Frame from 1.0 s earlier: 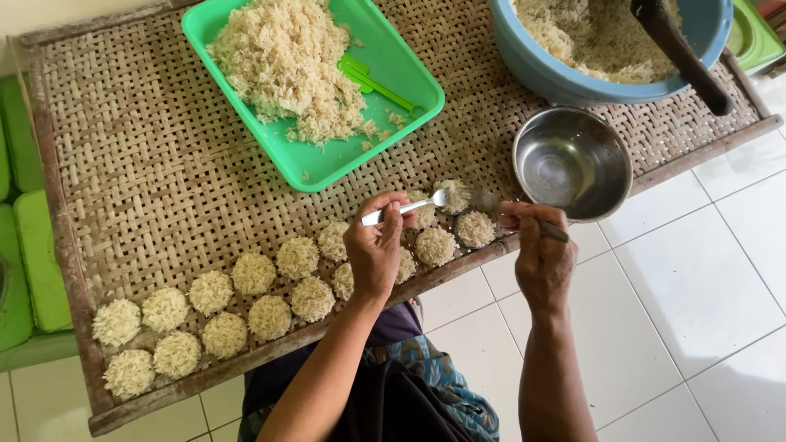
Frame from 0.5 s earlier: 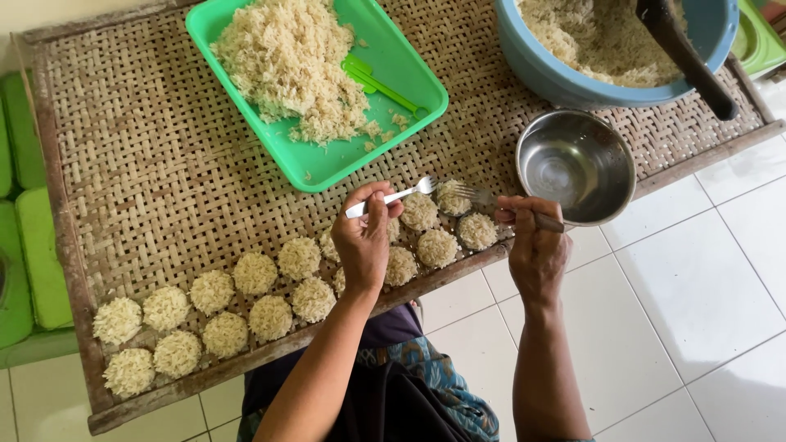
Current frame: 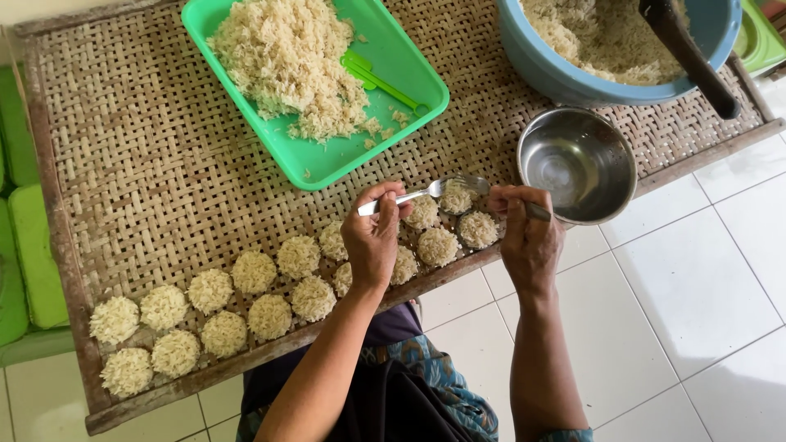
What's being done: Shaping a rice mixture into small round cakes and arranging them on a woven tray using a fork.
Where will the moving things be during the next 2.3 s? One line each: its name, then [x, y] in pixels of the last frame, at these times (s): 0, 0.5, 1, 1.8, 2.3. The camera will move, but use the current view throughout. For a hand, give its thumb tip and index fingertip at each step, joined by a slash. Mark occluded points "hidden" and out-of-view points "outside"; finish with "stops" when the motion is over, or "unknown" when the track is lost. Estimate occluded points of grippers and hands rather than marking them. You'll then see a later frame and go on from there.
larger dark metal fork: [504, 198] [504, 203] [530, 213] [507, 207] [526, 223]
left hand: [394, 195]/[399, 186] [393, 198]/[401, 191] [404, 202]/[412, 195] [406, 205]/[413, 199] [397, 204]/[407, 197]
right hand: [513, 193]/[503, 192] [515, 199]/[505, 200] [539, 209]/[528, 210] [523, 205]/[514, 204] [541, 219]/[531, 220]

